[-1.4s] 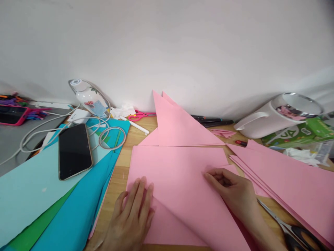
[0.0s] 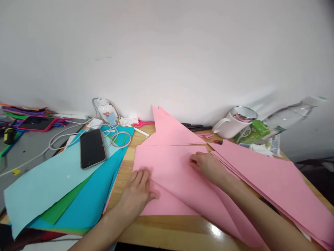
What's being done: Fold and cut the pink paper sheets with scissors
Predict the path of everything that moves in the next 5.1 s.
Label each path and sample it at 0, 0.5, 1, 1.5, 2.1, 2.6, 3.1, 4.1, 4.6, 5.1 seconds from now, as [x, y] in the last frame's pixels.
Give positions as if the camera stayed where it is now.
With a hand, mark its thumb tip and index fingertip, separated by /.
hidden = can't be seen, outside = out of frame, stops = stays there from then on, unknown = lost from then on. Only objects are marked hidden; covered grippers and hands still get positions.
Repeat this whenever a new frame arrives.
pink paper sheet: [197, 192] [204, 202] [205, 203] [204, 199] [202, 196] [205, 197] [208, 201] [201, 202] [205, 203] [207, 204]
left hand: [156, 195]/[151, 172] [155, 208]/[161, 179] [161, 174]/[156, 173] [162, 185]/[167, 169] [180, 189]/[183, 178] [196, 244]/[195, 193] outside/[216, 227] [167, 242]/[166, 185] [150, 205]/[144, 170] [148, 192]/[138, 164]
right hand: [195, 162]/[194, 167] [182, 172]/[182, 165] unknown

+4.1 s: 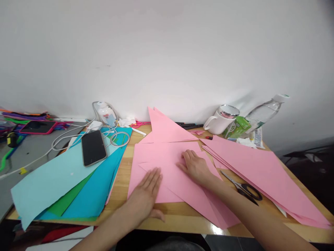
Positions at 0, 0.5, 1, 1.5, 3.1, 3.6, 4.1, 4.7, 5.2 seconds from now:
pink paper sheet: [191, 184] [192, 182] [191, 181] [190, 184] [193, 192] [228, 183] [265, 174] [263, 172] [263, 172]
pink paper sheet: [164, 193] [164, 193] [164, 193] [164, 193] [164, 193] [164, 193] [164, 193] [173, 176] [180, 181]
left hand: [164, 226]/[163, 178] [149, 196]/[143, 166] [146, 185]/[137, 160] [169, 177]/[174, 162] [139, 174]/[144, 162] [148, 214]/[155, 179] [148, 207]/[154, 182] [151, 206]/[154, 204] [158, 200]/[157, 202]
right hand: [179, 162]/[183, 161] [180, 162]/[183, 161] [179, 163]/[183, 161] [179, 162]/[182, 160] [208, 226]/[185, 209] unknown

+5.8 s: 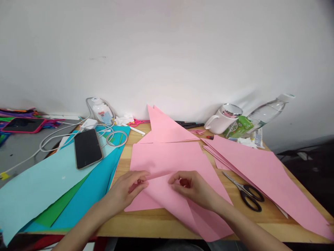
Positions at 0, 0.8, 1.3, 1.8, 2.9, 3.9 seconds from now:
pink paper sheet: [190, 204] [191, 187] [190, 185] [189, 183] [189, 184] [192, 184]
left hand: [146, 185]/[150, 176] [140, 183]/[157, 172] [145, 182]/[157, 169] [142, 182]/[154, 170] [142, 179]/[155, 169] [101, 140]/[98, 131]
right hand: [174, 186]/[171, 189] [182, 168]/[179, 169] [185, 162]/[182, 162] [187, 163]/[184, 163] [187, 161]/[190, 165] [188, 162]/[190, 164]

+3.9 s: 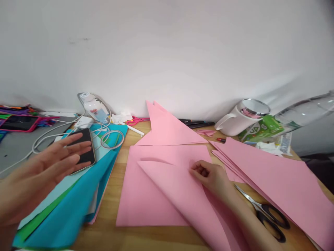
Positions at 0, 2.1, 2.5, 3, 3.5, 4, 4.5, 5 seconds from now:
pink paper sheet: [196, 198] [199, 201] [199, 201] [200, 201] [196, 197] [188, 190] stops
left hand: [84, 149]/[86, 135] [86, 164]/[91, 162] unknown

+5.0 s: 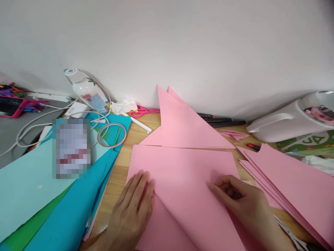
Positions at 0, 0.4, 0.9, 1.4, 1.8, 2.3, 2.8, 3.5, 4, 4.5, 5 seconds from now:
pink paper sheet: [206, 213] [204, 213] [204, 214] [205, 214] [204, 214] [204, 214] [204, 214] [205, 214] [204, 214] [211, 225] [218, 232]
left hand: [148, 197]/[154, 184] [147, 197]/[155, 183] [146, 197]/[154, 184] [147, 197]/[155, 183] [145, 196]/[154, 183] [146, 197]/[155, 182] [146, 196]/[154, 183] [147, 195]/[155, 182] [147, 196]/[154, 182] [155, 199]/[155, 183] [153, 207]/[153, 184]
right hand: [211, 185]/[216, 192] [210, 184]/[216, 191] [211, 183]/[216, 190] [211, 183]/[214, 189] [211, 183]/[214, 188] [212, 183]/[214, 189] [211, 183]/[214, 188] [211, 183]/[216, 189] [212, 183]/[216, 189] [213, 184]/[215, 187] [213, 190]/[201, 188]

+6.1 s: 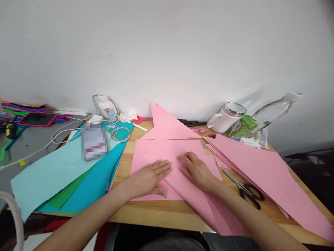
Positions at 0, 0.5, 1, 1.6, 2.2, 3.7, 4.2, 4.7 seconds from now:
pink paper sheet: [196, 182] [195, 182] [197, 184] [197, 184] [196, 183] [194, 188] [223, 174] [255, 159]
left hand: [168, 199]/[175, 171] [172, 229]/[181, 183] outside/[204, 217] [190, 229]/[187, 187] [150, 177]/[144, 154] unknown
right hand: [182, 168]/[178, 160] [183, 168]/[179, 160] [182, 167]/[178, 161] [182, 167]/[179, 161] [182, 168]/[179, 161] [193, 221]/[177, 198] unknown

